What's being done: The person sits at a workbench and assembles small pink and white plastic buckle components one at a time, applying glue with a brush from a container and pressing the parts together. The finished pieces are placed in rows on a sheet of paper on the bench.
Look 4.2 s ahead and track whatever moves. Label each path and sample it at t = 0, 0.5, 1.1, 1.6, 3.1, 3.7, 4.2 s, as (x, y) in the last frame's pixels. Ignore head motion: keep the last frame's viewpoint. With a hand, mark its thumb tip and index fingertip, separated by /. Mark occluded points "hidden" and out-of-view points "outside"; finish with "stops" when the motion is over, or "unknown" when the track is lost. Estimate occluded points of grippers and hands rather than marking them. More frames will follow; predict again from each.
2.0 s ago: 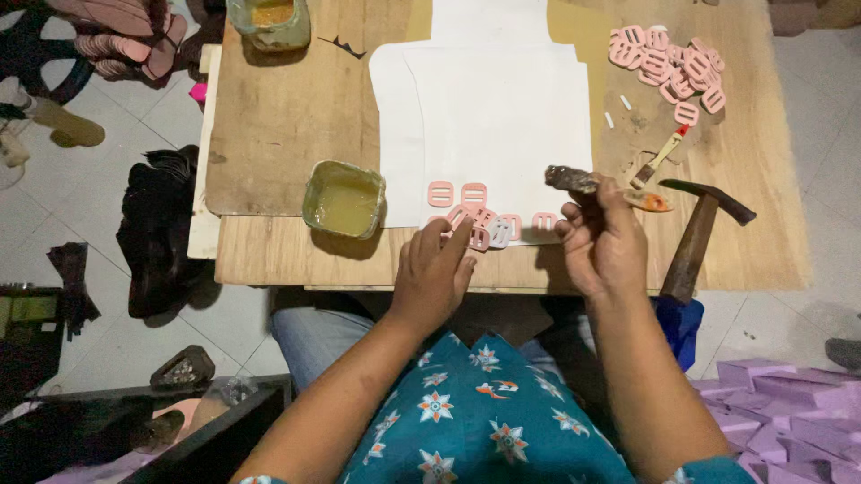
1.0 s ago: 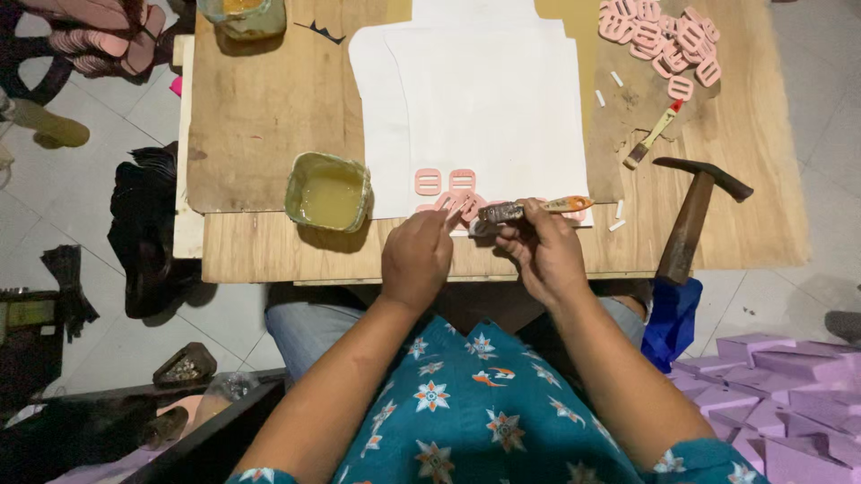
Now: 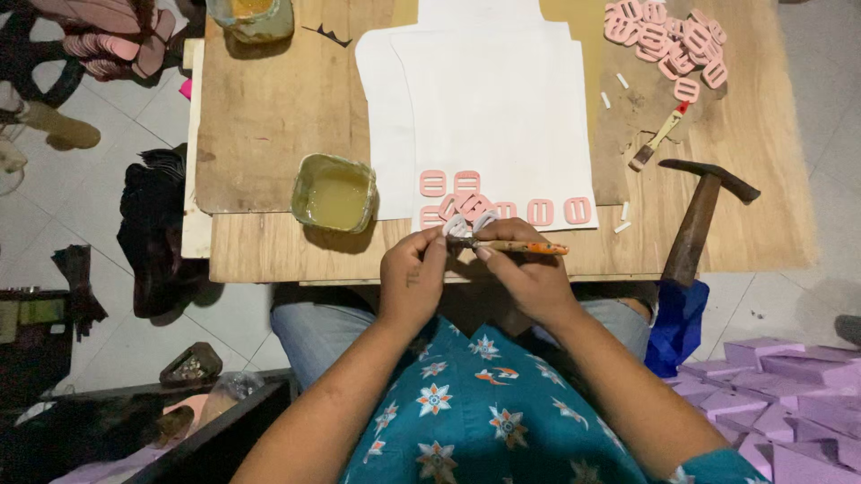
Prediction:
orange-handled glue brush: (509, 246) (519, 241) (507, 255) (513, 249) (516, 231) (507, 238) (497, 262)
pink and white buckle: (457, 230) (456, 230) (452, 232) (457, 240) (411, 243) stops
pink and white buckle: (484, 222) (484, 222) (484, 222) (484, 222) (476, 238) (450, 243) (450, 237)
left hand: (440, 238)/(451, 234) (441, 238)/(450, 238) (437, 238)/(448, 239) (449, 246)/(456, 244) (462, 254)/(463, 234) (447, 251)/(449, 244) (437, 246)/(448, 238)
right hand: (484, 255)/(484, 239) (493, 248)/(493, 234) (481, 266)/(481, 253) (489, 253)/(487, 236) (493, 245)/(502, 237) (490, 242)/(492, 234) (481, 271)/(479, 259)

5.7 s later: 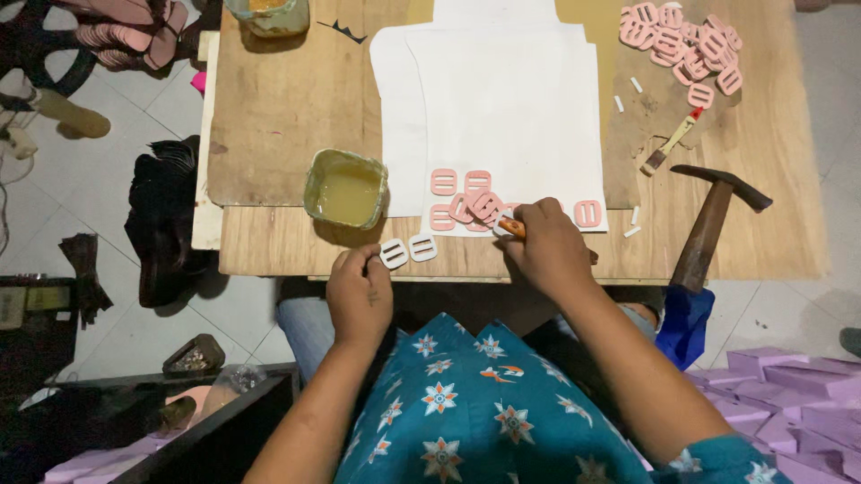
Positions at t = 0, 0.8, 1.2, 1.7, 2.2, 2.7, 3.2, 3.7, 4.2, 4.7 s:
orange-handled glue brush: (517, 230) (527, 249) (513, 244) (497, 277) (504, 252) (532, 256) (522, 259) (506, 279) (525, 217) (517, 225)
pink and white buckle: (502, 223) (446, 247) (444, 248) (440, 247) (463, 262) (458, 250) (461, 251) (456, 240) (474, 249) (474, 249)
left hand: (376, 257)/(377, 247) (437, 259)/(443, 252) (440, 262)/(445, 256) (425, 256)/(435, 255) (446, 264)/(443, 248) (444, 250)/(450, 249) (448, 254)/(457, 256) (441, 249)/(449, 247) (451, 260)/(454, 255) (453, 255)/(467, 257)
right hand: (504, 244)/(519, 215) (515, 235)/(505, 232) (507, 242)/(499, 233) (491, 289)/(483, 279) (496, 260)/(493, 246) (524, 259)/(522, 244) (513, 265)/(510, 248) (503, 293)/(494, 281) (517, 226)/(518, 208) (493, 231)/(508, 213)

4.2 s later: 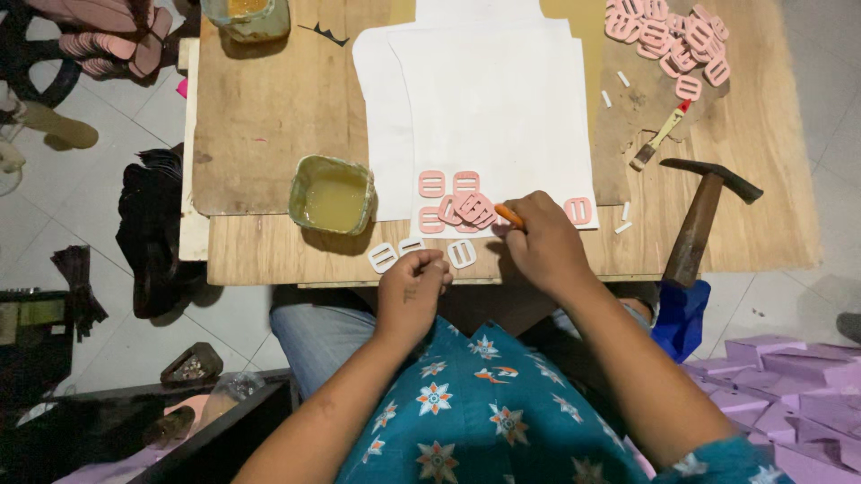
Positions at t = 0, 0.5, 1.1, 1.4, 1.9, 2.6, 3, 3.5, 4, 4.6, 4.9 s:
orange-handled glue brush: (513, 218) (505, 226) (529, 260) (522, 244) (500, 277) (504, 323) (528, 269) (518, 262) (535, 243) (514, 247) (510, 251)
pink and white buckle: hidden (471, 220) (440, 248) (443, 250) (439, 247) (430, 244) (446, 250) (468, 271) (508, 250) stops
left hand: (440, 263)/(443, 258) (441, 259)/(457, 260) (420, 245)/(449, 234) (431, 257)/(453, 233) (426, 251)/(443, 220) (412, 244)/(434, 230) (430, 251)/(450, 230) (454, 264)/(465, 251) (433, 269)/(447, 243) (433, 261)/(447, 242) (427, 261)/(439, 241)
right hand: (505, 227)/(506, 209) (481, 233)/(495, 214) (509, 252)/(498, 246) (522, 237)/(509, 234) (484, 289)/(482, 272) (490, 331)/(483, 316) (513, 272)/(514, 256) (493, 273)/(489, 253) (521, 249)/(523, 235) (517, 242)/(501, 239) (505, 253)/(502, 243)

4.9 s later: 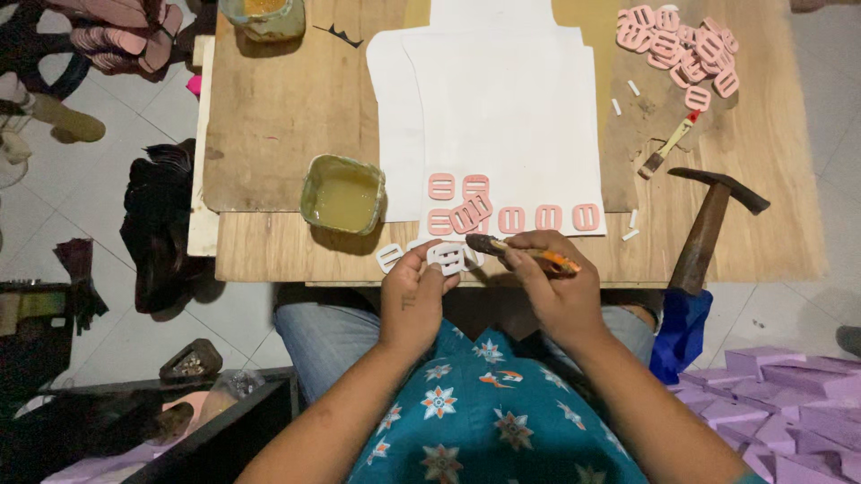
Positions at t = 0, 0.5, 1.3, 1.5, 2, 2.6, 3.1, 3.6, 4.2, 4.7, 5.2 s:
orange-handled glue brush: (522, 254) (493, 296) (504, 293) (490, 307) (530, 271) (591, 230) (604, 221) (589, 221) (355, 187) (379, 198) (476, 231)
pink and white buckle: (445, 257) (442, 252) (442, 252) (442, 250) (478, 276) (550, 231) (570, 227) stops
pink and white buckle: hidden hidden hidden hidden hidden (462, 275) (456, 268) (441, 270) (428, 273) (411, 266) (417, 249)
left hand: (437, 263)/(449, 243) (431, 264)/(443, 243) (431, 257)/(443, 237) (436, 257)/(445, 237) (468, 275)/(479, 267) (456, 274)/(470, 259) (446, 270)/(451, 258) (431, 275)/(435, 267) (413, 287)/(420, 276) (400, 278)/(404, 269) (409, 264)/(409, 254)
right hand: (517, 256)/(514, 246) (491, 314)/(482, 292) (489, 297)/(496, 281) (476, 319)/(477, 297) (507, 279)/(504, 262) (569, 231)/(569, 229) (588, 226)/(602, 215) (586, 196)/(579, 183) (354, 199)/(344, 183) (374, 215)/(371, 191) (466, 236)/(469, 226)

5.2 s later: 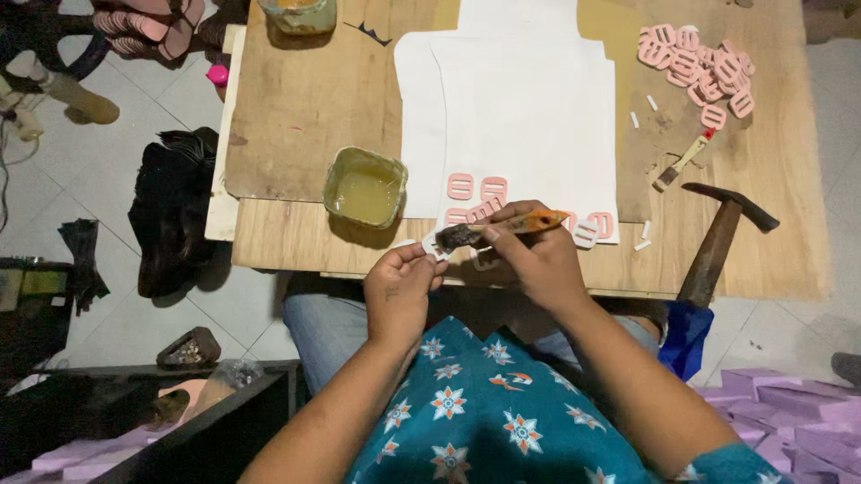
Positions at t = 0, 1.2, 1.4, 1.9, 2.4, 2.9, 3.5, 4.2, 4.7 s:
orange-handled glue brush: (500, 229) (509, 263) (507, 266) (609, 240) (568, 264) (630, 265) (658, 262) (577, 266) (574, 269)
pink and white buckle: (437, 245) (441, 248) (442, 242) (443, 263) (523, 275) (590, 268) (605, 263) stops
pink and white buckle: hidden (483, 218) (483, 218) (483, 218) (483, 218) (492, 214) (501, 226) (499, 251) (495, 248)
left hand: (429, 258)/(430, 249) (431, 252)/(433, 247) (431, 249)/(434, 245) (431, 266)/(430, 266) (510, 277)/(511, 277) (500, 233)/(495, 212) (492, 225)/(497, 221) (495, 254)/(500, 243) (486, 254)/(493, 243)
right hand: (491, 233)/(494, 223) (498, 274)/(493, 258) (495, 276)/(491, 259) (598, 224)/(586, 225) (537, 282)/(540, 275) (610, 269)/(615, 266) (677, 241)/(644, 227) (573, 274)/(566, 258) (568, 278)/(563, 260)

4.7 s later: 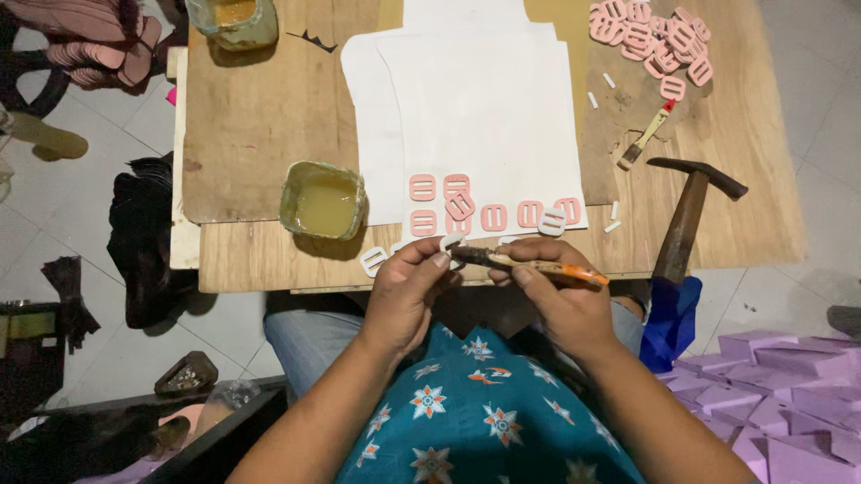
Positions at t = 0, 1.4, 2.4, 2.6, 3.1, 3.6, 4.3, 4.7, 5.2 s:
orange-handled glue brush: (527, 265) (525, 298) (583, 198) (603, 225) (553, 239) (506, 275) (516, 273) (510, 283) (540, 274)
pink and white buckle: (452, 250) (452, 238) (530, 212) stops
pink and white buckle: (460, 206) (460, 206) (465, 212) (465, 212) (468, 220) (463, 227) (459, 239) (467, 227) (454, 210)
left hand: (441, 258)/(449, 246) (437, 245)/(451, 246) (465, 219)/(460, 218) (475, 228)/(465, 218) (459, 222)/(464, 220) (445, 234)/(457, 231) (444, 239)/(455, 242) (454, 225)/(461, 226) (442, 210)/(446, 187)
right hand: (522, 275)/(516, 257) (494, 294)/(496, 290) (566, 200)/(572, 184) (588, 198)/(582, 188) (535, 243)/(530, 223) (494, 283)/(483, 262) (505, 280)/(499, 263) (501, 294)/(493, 279) (526, 277)/(519, 261)

